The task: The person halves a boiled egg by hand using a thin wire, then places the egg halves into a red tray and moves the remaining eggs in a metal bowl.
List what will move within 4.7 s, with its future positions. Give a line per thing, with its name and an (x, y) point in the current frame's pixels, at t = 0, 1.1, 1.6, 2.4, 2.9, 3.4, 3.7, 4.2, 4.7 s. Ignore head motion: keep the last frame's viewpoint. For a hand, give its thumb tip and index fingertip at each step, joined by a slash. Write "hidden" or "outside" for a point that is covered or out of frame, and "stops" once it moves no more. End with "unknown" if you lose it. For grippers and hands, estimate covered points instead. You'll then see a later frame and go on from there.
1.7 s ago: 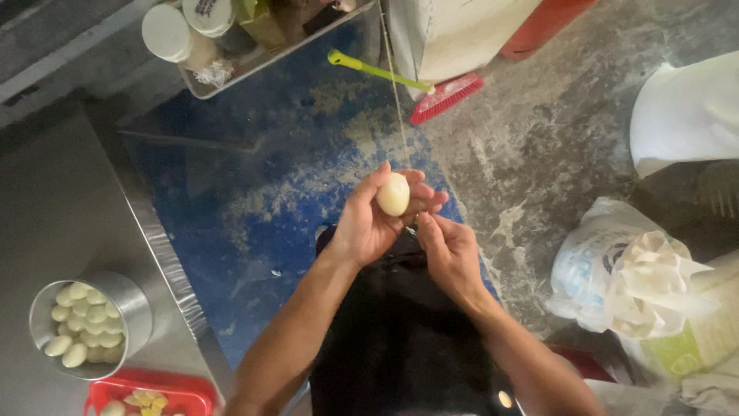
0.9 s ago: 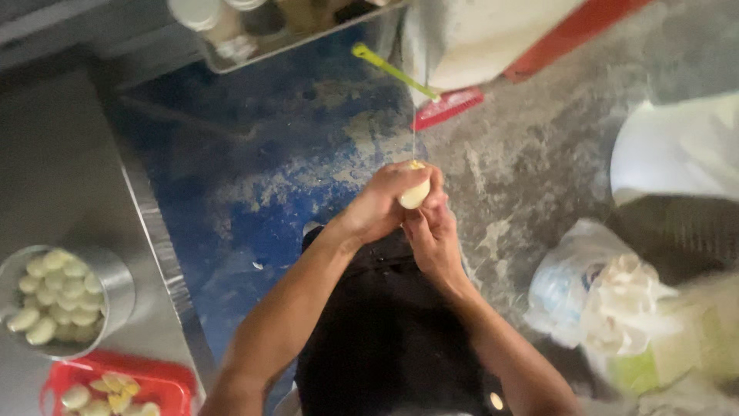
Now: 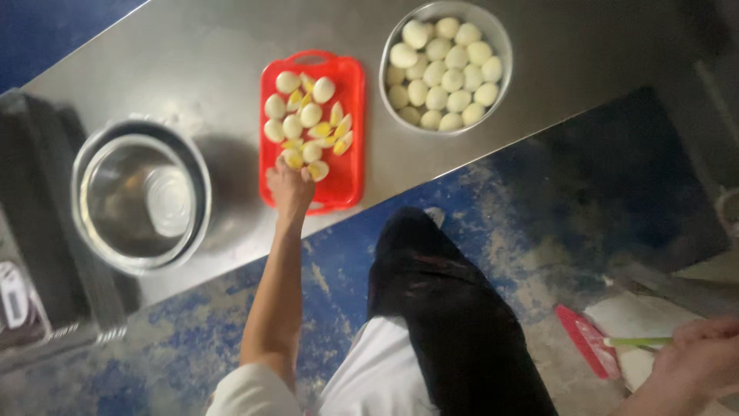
peeled boiled egg: (292, 159) hidden hidden hidden hidden (296, 214) stops
peeled boiled egg: (403, 55) (729, 410) outside outside outside (400, 175) (309, 169) hidden hidden
peeled boiled egg: (416, 34) (416, 34) (416, 34) (416, 34) (416, 34) (416, 34) (416, 34) (403, 64) (664, 325)
left hand: (305, 171)/(283, 155) (719, 387)/(727, 394) outside outside outside (409, 184)/(407, 168) (325, 172)/(314, 158) (424, 75)/(408, 51) (640, 307)/(648, 300)
right hand: outside/(718, 332) outside outside outside outside (672, 368)/(664, 375) (729, 367)/(707, 377) (674, 403)/(663, 412) outside

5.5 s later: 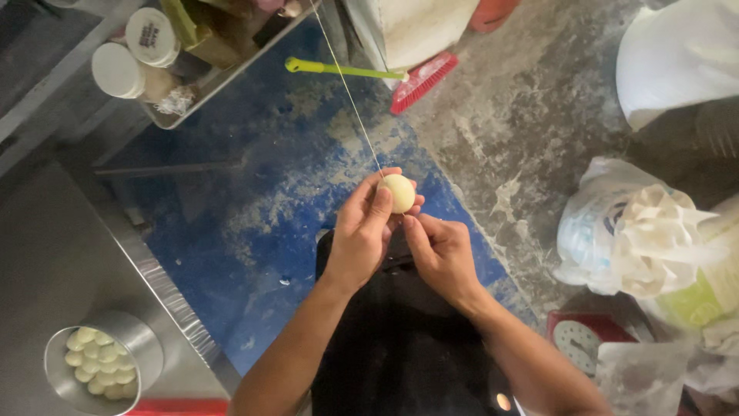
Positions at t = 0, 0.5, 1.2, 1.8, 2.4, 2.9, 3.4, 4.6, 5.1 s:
thin cutting wire: (359, 116) (367, 123) (356, 147) hidden hidden hidden hidden (391, 142) (391, 136)
peeled boiled egg: (396, 193) (368, 201) (350, 210) (208, 359) outside hidden hidden hidden hidden
peeled boiled egg: hidden hidden hidden hidden hidden (152, 357) (271, 242) (429, 216) (412, 216)
left hand: (384, 188)/(401, 172) (353, 179)/(385, 181) (361, 196)/(381, 204) (212, 343)/(215, 332) (175, 358)/(158, 358) (157, 349)/(146, 347) (281, 260)/(265, 244) (418, 209)/(433, 192) (389, 202)/(416, 192)
right hand: (410, 220)/(412, 236) (412, 223)/(418, 248) (374, 226)/(364, 232) (328, 195)/(331, 194) (311, 197)/(330, 217) (346, 226)/(359, 253) (389, 231)/(389, 241) (440, 243)/(442, 261) (433, 235)/(441, 256)

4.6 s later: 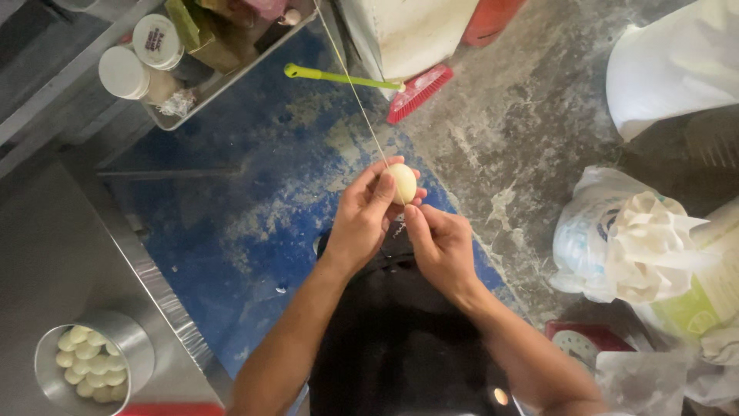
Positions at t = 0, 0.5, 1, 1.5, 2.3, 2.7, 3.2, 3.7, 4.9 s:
thin cutting wire: (363, 110) (364, 106) (367, 113) (328, 168) (287, 227) hidden hidden hidden (388, 145)
peeled boiled egg: (400, 184) (381, 181) (383, 181) (348, 208) outside hidden hidden hidden hidden
peeled boiled egg: hidden hidden hidden hidden hidden hidden (167, 322) (409, 215) (401, 204)
left hand: (388, 175)/(405, 162) (356, 165)/(386, 158) (372, 154)/(396, 162) (336, 199)/(373, 180) outside (180, 379)/(166, 370) (146, 317)/(162, 311) (398, 204)/(416, 196) (382, 173)/(413, 195)
right hand: (411, 211)/(414, 232) (405, 206)/(415, 230) (405, 210)/(407, 237) (382, 218)/(385, 234) (286, 201)/(273, 202) (306, 232)/(304, 224) (382, 241)/(385, 236) (435, 234)/(429, 249) (425, 238)/(424, 265)

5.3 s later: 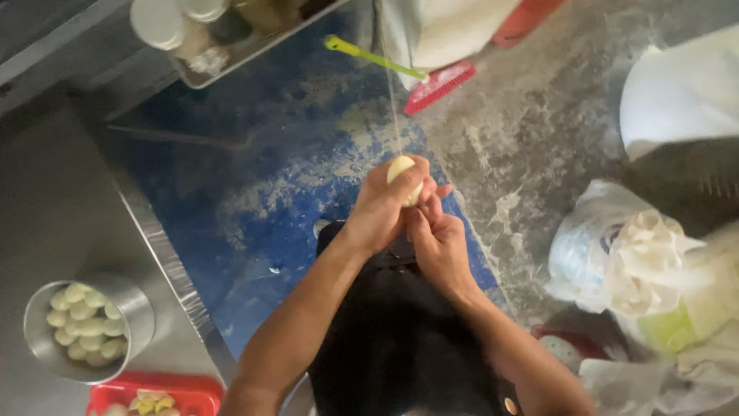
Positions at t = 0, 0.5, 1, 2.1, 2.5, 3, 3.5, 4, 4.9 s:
thin cutting wire: (394, 113) (346, 170) (309, 213) (408, 245) (419, 134) (415, 132) (409, 139) hidden hidden
peeled boiled egg: (404, 180) (302, 234) outside hidden hidden hidden hidden hidden hidden
peeled boiled egg: hidden hidden hidden (344, 212) (438, 208) (434, 205) (424, 205) (384, 212) outside
left hand: (424, 170)/(428, 179) (306, 221)/(314, 214) outside (336, 206)/(350, 192) (428, 196)/(448, 188) (424, 194)/(440, 185) (423, 187)/(439, 194) (384, 214)/(416, 198) outside
right hand: (412, 207)/(400, 218) (378, 229)/(384, 236) (317, 162)/(325, 177) (434, 224)/(424, 247) (444, 235)/(437, 254) (442, 230)/(439, 248) (434, 242)/(429, 265) (409, 232)/(406, 249) (322, 161)/(333, 173)

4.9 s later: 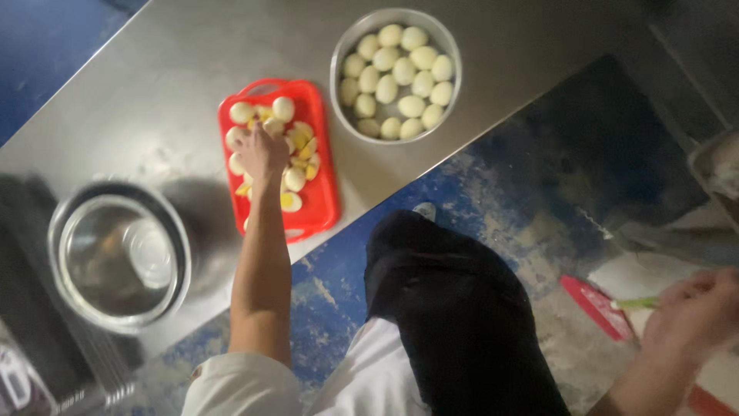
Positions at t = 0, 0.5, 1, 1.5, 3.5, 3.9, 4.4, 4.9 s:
thin cutting wire: hidden hidden (667, 385) outside hidden hidden hidden hidden
peeled boiled egg: hidden (401, 77) (687, 296) outside (337, 144) (274, 111) (292, 92) (292, 92)
peeled boiled egg: hidden hidden hidden hidden (344, 85) (344, 85) (369, 67) outside
left hand: (278, 132)/(264, 117) (393, 87)/(386, 74) (620, 254)/(628, 246) outside (355, 152)/(354, 145) (288, 131)/(276, 123) (380, 93)/(367, 80) (665, 319)/(663, 323)
right hand: (719, 283)/(704, 296) (658, 328)/(640, 337) (643, 388)/(608, 385) outside (657, 306)/(649, 318) (688, 299)/(677, 312) (652, 341)/(629, 345) (633, 415)/(603, 412)

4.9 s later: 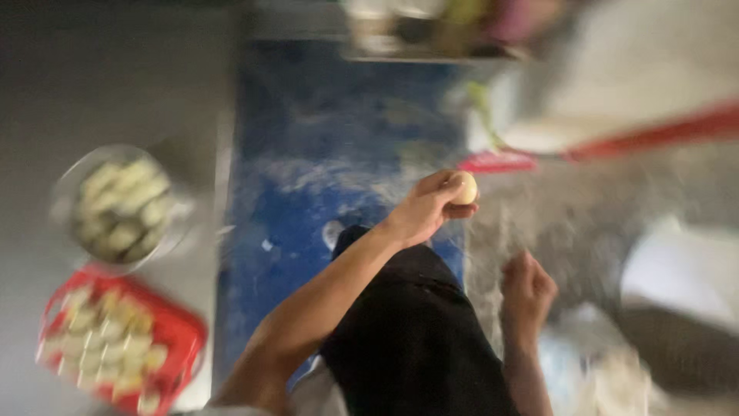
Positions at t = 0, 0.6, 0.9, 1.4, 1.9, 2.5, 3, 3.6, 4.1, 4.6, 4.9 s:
thin cutting wire: hidden (561, 159) (558, 159) (556, 169) hidden hidden hidden hidden (586, 187) (585, 190) (584, 194)
peeled boiled egg: (462, 187) (677, 236) (669, 236) (657, 223) (433, 222) (81, 319) hidden hidden hidden hidden hidden
peeled boiled egg: hidden hidden hidden hidden hidden hidden (158, 249) (491, 216) (573, 257) (564, 261) (563, 254)
left hand: (456, 179)/(469, 178) (560, 211)/(566, 214) (552, 205)/(562, 216) (567, 209)/(570, 222) (450, 198)/(469, 192) (149, 301)/(133, 296) (178, 243)/(166, 232) (483, 206)/(494, 197) (575, 240)/(584, 240) (564, 235)/(585, 249) (564, 224)/(580, 250)
right hand: (525, 255)/(509, 273) (543, 251)/(528, 270) (540, 251)/(520, 263) (534, 249)/(513, 262) (488, 249)/(490, 254) (468, 176)/(467, 186) (453, 197)/(453, 205) (518, 267)/(500, 286) (562, 287)/(549, 305) (560, 288)/(545, 299) (562, 290)/(542, 303)

